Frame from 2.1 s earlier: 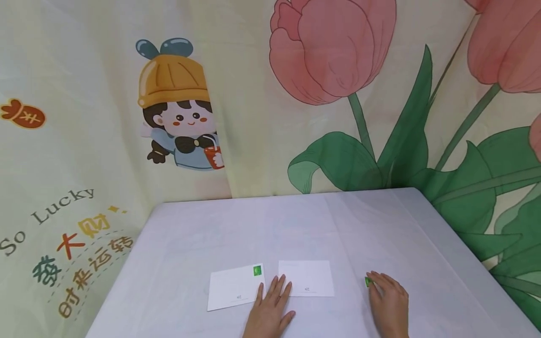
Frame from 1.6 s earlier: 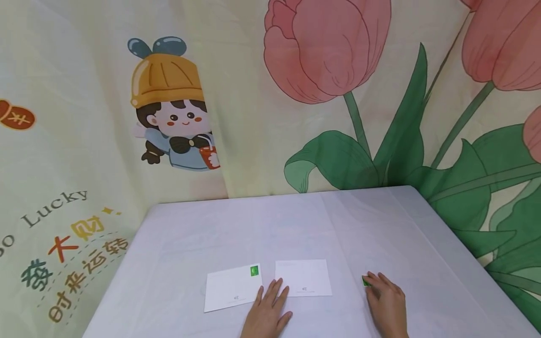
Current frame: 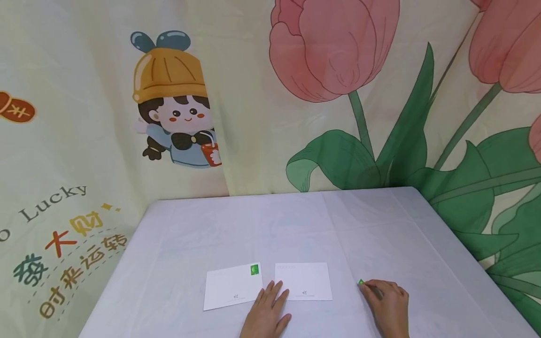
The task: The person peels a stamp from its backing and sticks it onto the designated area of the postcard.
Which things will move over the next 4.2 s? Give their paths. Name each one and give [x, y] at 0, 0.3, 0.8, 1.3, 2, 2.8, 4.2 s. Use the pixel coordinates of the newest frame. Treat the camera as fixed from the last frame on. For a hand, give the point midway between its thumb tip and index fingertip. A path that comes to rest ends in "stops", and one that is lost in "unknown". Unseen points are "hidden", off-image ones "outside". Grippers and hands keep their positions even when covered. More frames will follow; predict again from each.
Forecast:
green postage stamp: [361, 283] [358, 283] [353, 284] [351, 287] [342, 288] [305, 291] [297, 297]
white stamp backing paper: hidden hidden hidden [351, 287] [342, 288] [305, 291] [297, 297]
right hand: [348, 282] [346, 282] [341, 282] [338, 281] [331, 279] [295, 281] [285, 284]

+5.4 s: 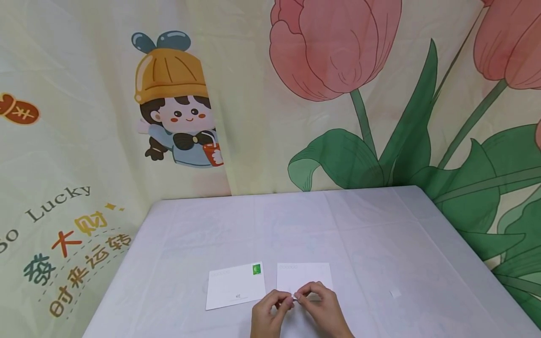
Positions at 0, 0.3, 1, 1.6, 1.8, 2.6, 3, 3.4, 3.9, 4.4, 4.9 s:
white stamp backing paper: [294, 298] [295, 298] [295, 297] [293, 296] [293, 296] [295, 290] [298, 287] [302, 284] [308, 280] [333, 269] [368, 274]
right hand: [281, 291] [281, 293] [280, 292] [281, 293] [280, 290] [285, 285] [287, 285] [290, 283] [297, 278] [321, 268] [354, 272]

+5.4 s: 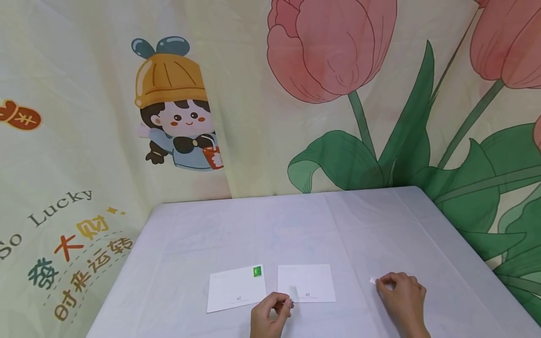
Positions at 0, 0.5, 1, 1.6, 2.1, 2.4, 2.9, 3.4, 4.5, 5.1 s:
green postage stamp: [293, 293] [293, 293] [293, 292] [293, 292] [294, 294] [294, 294] [294, 296] [293, 299] [292, 301] [317, 269]
left hand: [277, 297] [277, 297] [276, 296] [277, 296] [276, 296] [276, 297] [276, 297] [273, 296] [274, 290] [296, 260]
right hand: [365, 280] [367, 279] [364, 278] [323, 270] [292, 281] [286, 286] [286, 289] [283, 295] [283, 298] [307, 268]

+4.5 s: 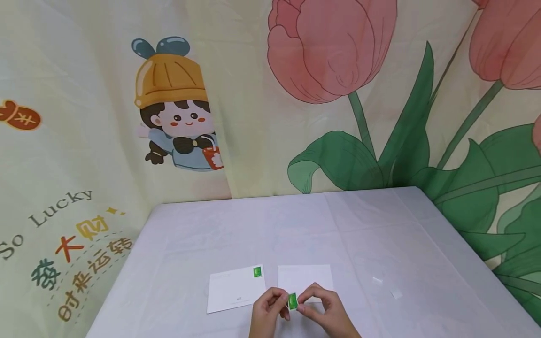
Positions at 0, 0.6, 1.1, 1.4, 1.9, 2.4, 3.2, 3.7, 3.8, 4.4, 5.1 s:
green postage stamp: [292, 301] [317, 269] [327, 265] [326, 267] stops
left hand: [275, 290] [296, 260] [308, 256] [307, 259] [306, 262] [306, 263] [305, 264] [304, 262] [304, 261] [304, 260] [300, 257]
right hand: [283, 298] [307, 268] [318, 265] stops

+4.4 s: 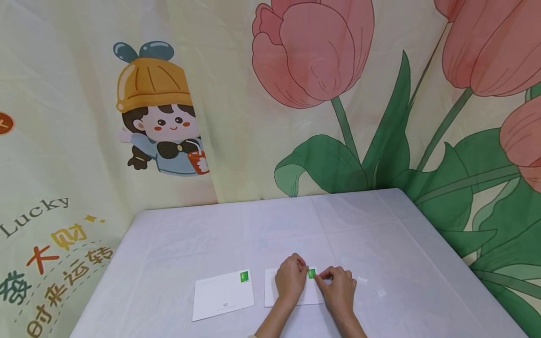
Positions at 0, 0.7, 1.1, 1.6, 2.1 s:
left hand: [291, 263] [287, 260] [280, 262] [277, 280] [277, 293]
right hand: [303, 273] [305, 270] [302, 270] [289, 275] unknown

